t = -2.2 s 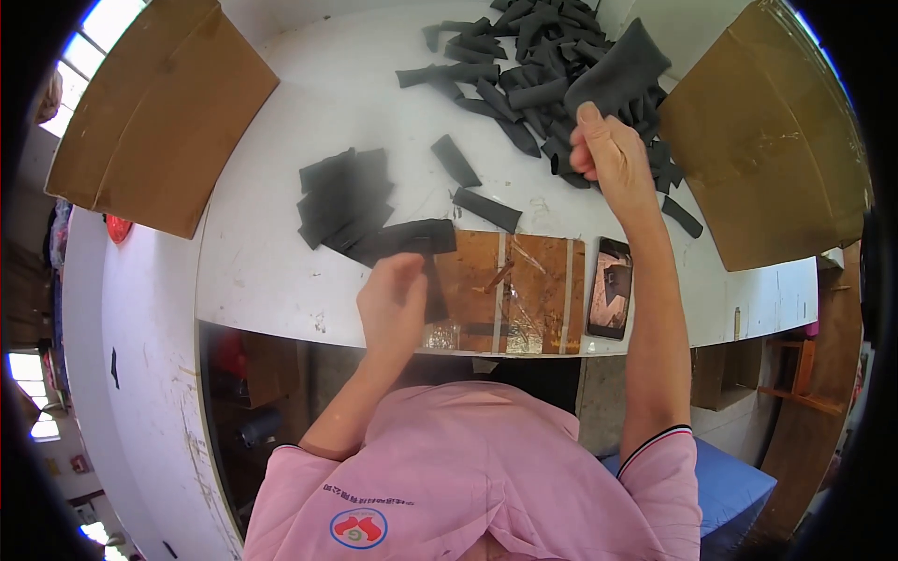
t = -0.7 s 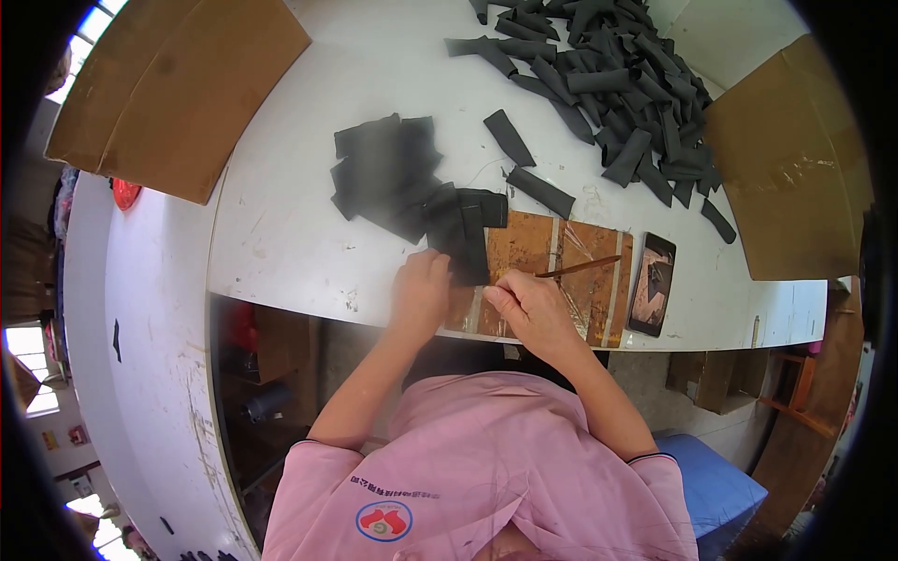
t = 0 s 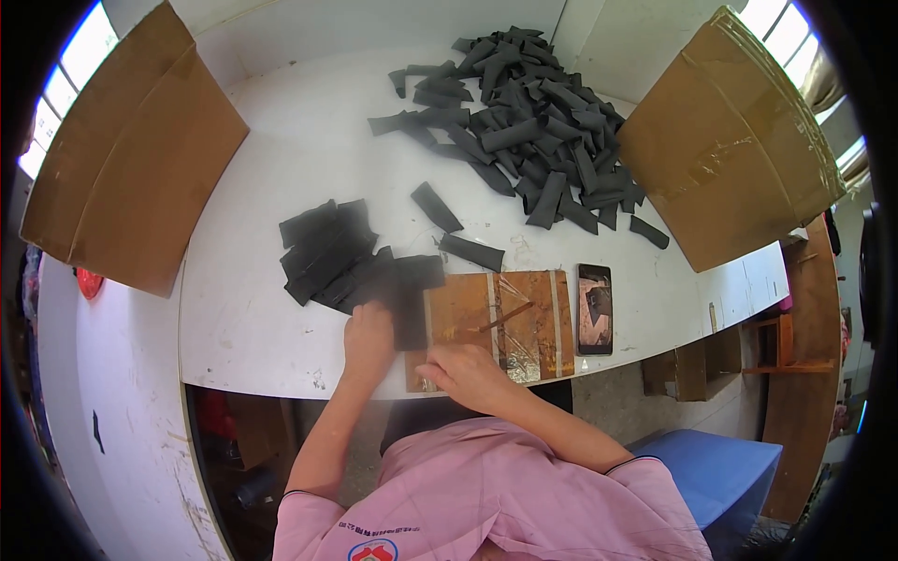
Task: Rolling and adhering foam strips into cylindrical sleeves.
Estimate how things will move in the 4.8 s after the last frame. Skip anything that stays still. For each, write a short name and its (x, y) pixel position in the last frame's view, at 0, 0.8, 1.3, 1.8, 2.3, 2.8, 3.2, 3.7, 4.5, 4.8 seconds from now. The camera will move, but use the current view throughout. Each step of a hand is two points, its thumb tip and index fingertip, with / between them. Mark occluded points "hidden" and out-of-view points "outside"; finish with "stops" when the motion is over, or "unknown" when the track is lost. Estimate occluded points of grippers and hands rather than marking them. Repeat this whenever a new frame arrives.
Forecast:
dark gray foam sleeve: (547, 199) (547, 199) (548, 200) (543, 213) (513, 268) (447, 259) (493, 300) (494, 306) (494, 315) (494, 319)
dark gray foam sleeve: (376, 286) (373, 305) (391, 274) stops
left hand: (389, 329)/(388, 322) (347, 321)/(351, 318) (384, 312)/(376, 291) (399, 297)/(394, 275) (460, 219)/(469, 199) (373, 237)/(388, 218) (454, 298)/(465, 278) (480, 308)/(490, 296) (496, 304)/(500, 299) (497, 314)/(499, 303)
right hand: (423, 370)/(441, 370) (435, 401)/(450, 395) (565, 224)/(549, 203) (557, 220)/(552, 195) (586, 276)/(578, 229) (557, 309)/(538, 289) (524, 327)/(523, 282) (501, 322)/(521, 322) (489, 328)/(511, 324) (492, 335)/(514, 332)

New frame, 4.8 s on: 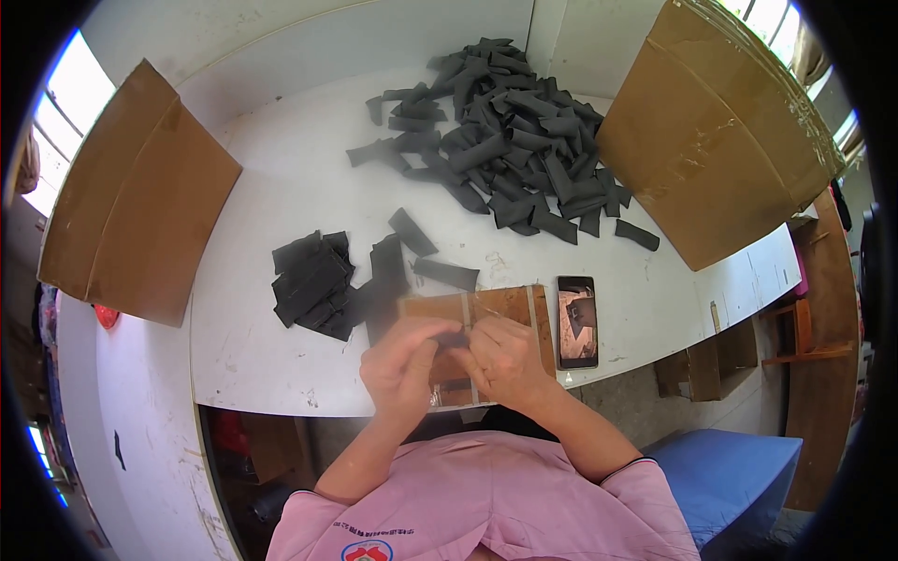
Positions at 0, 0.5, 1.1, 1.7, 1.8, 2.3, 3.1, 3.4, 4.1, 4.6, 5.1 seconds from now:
dark gray foam sleeve: (450, 341) (448, 337) (596, 152) stops
dark gray foam sleeve: (382, 317) (382, 317) (383, 327) (394, 355) (406, 362) (447, 370) (450, 372) (445, 387) (427, 342) (436, 341) (442, 372)
left hand: (441, 339)/(446, 328) (442, 338)/(449, 326) (378, 340)/(360, 320) (397, 363)/(397, 349) (408, 369)/(412, 358) (432, 363)/(440, 352) (450, 386)/(443, 385) (439, 385)/(437, 384) (435, 380)/(423, 365) (414, 374)/(411, 358) (447, 393)/(450, 368)
right hand: (451, 356)/(474, 353) (449, 350)/(473, 349) (506, 330)/(496, 340) (419, 376)/(418, 370) (428, 371)/(432, 364) (455, 374)/(461, 370) (470, 382)/(469, 372) (458, 402)/(459, 375) (462, 377)/(463, 364) (441, 374)/(444, 385) (455, 377)/(460, 375)

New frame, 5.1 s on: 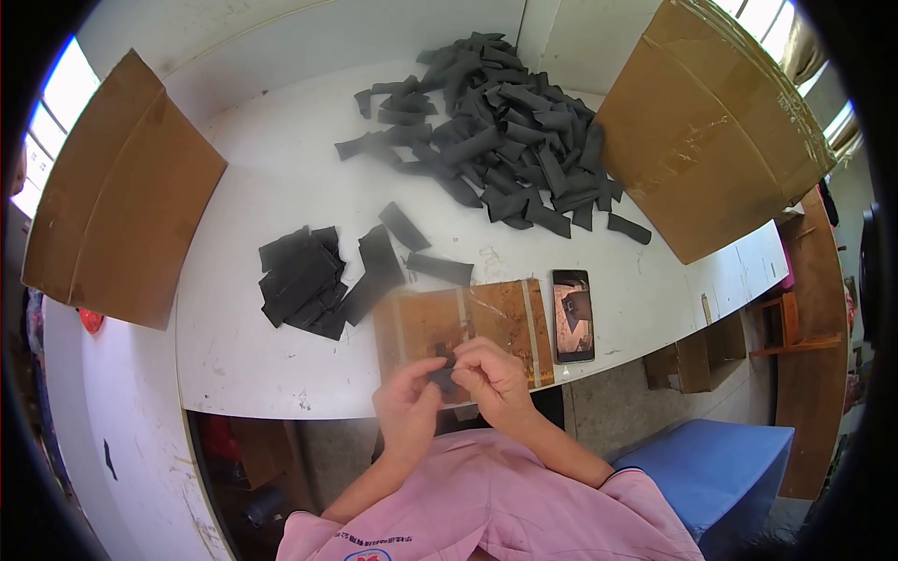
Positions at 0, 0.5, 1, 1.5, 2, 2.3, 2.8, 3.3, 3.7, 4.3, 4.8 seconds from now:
dark gray foam sleeve: (443, 370) (466, 372) (468, 314) (464, 308) (478, 334) (477, 329) (458, 331) (463, 335) (474, 338) (443, 335) (544, 218)
left hand: (447, 391)/(449, 365) (438, 375)/(438, 358) (428, 316)/(439, 287) (422, 309)/(429, 285) (446, 340)/(449, 323) (447, 330)/(447, 302) (442, 338)/(442, 324) (484, 348)/(480, 337) (481, 348)/(479, 340) (416, 333)/(426, 332) (368, 294)/(373, 288)
right hand: (456, 375)/(460, 373) (467, 357)/(475, 358) (472, 296)/(474, 320) (460, 299)/(467, 317) (458, 322)/(467, 334) (469, 315)/(470, 321) (462, 350)/(481, 343) (469, 348)/(473, 340) (472, 356)/(468, 348) (455, 355)/(472, 352) (494, 290)/(490, 306)

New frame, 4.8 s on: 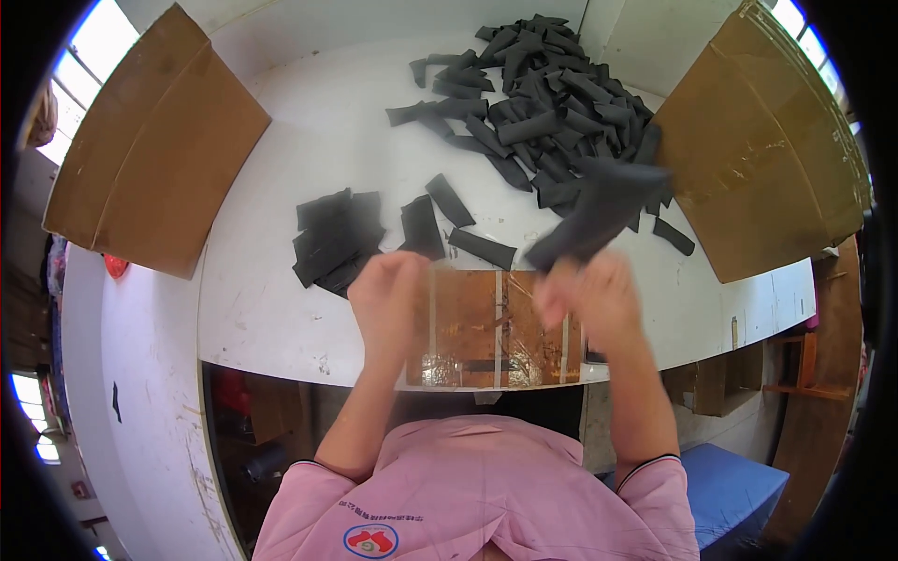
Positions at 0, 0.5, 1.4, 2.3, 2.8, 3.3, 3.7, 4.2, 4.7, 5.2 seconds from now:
dark gray foam sleeve: (596, 213) (621, 236) stops
dark gray foam sleeve: (421, 227) (424, 230) (489, 349) (500, 352) (468, 338) (455, 330) (452, 329) (442, 328) (469, 332) (562, 369)
left hand: (411, 265)/(416, 259) (415, 224)/(398, 219) (477, 371)/(479, 362) (471, 374)/(473, 367) (434, 351)/(431, 347) (416, 345)/(415, 338) (417, 340)/(416, 337) (409, 338)/(407, 331) (432, 357)/(430, 355) (544, 407)/(543, 403)
right hand: (545, 279)/(537, 295) (522, 355)/(512, 372) (494, 355)/(506, 353) (495, 402)/(506, 378) (592, 486)/(527, 517) (609, 478)/(578, 494) (571, 453)/(568, 452) (548, 419)/(543, 417) (575, 428)/(570, 429) (548, 412)/(558, 396)

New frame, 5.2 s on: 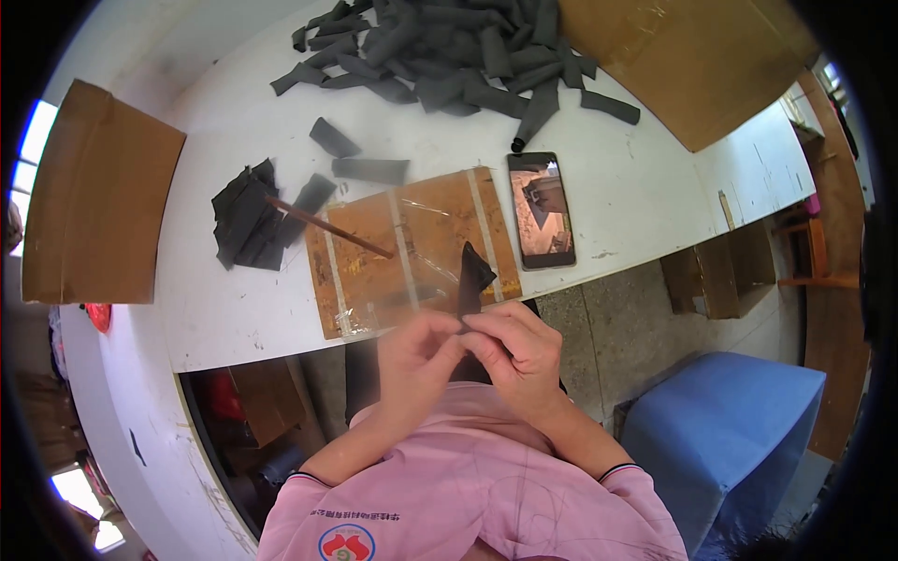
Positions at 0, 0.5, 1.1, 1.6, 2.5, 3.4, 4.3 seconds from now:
dark gray foam sleeve: (473, 282) (427, 290) (406, 334) (363, 321) (334, 187) (367, 214) (374, 211)
left hand: (465, 336)/(462, 332) (432, 341)/(419, 318) (393, 362)/(395, 323) (357, 311)/(353, 300) (312, 195)/(319, 170) (339, 232)/(345, 223) (373, 220)/(368, 198)
right hand: (467, 341)/(474, 319) (452, 331)/(451, 324) (421, 333)/(424, 343) (371, 315)/(379, 311) (340, 182)/(353, 208) (376, 239)/(375, 208) (389, 240)/(388, 225)

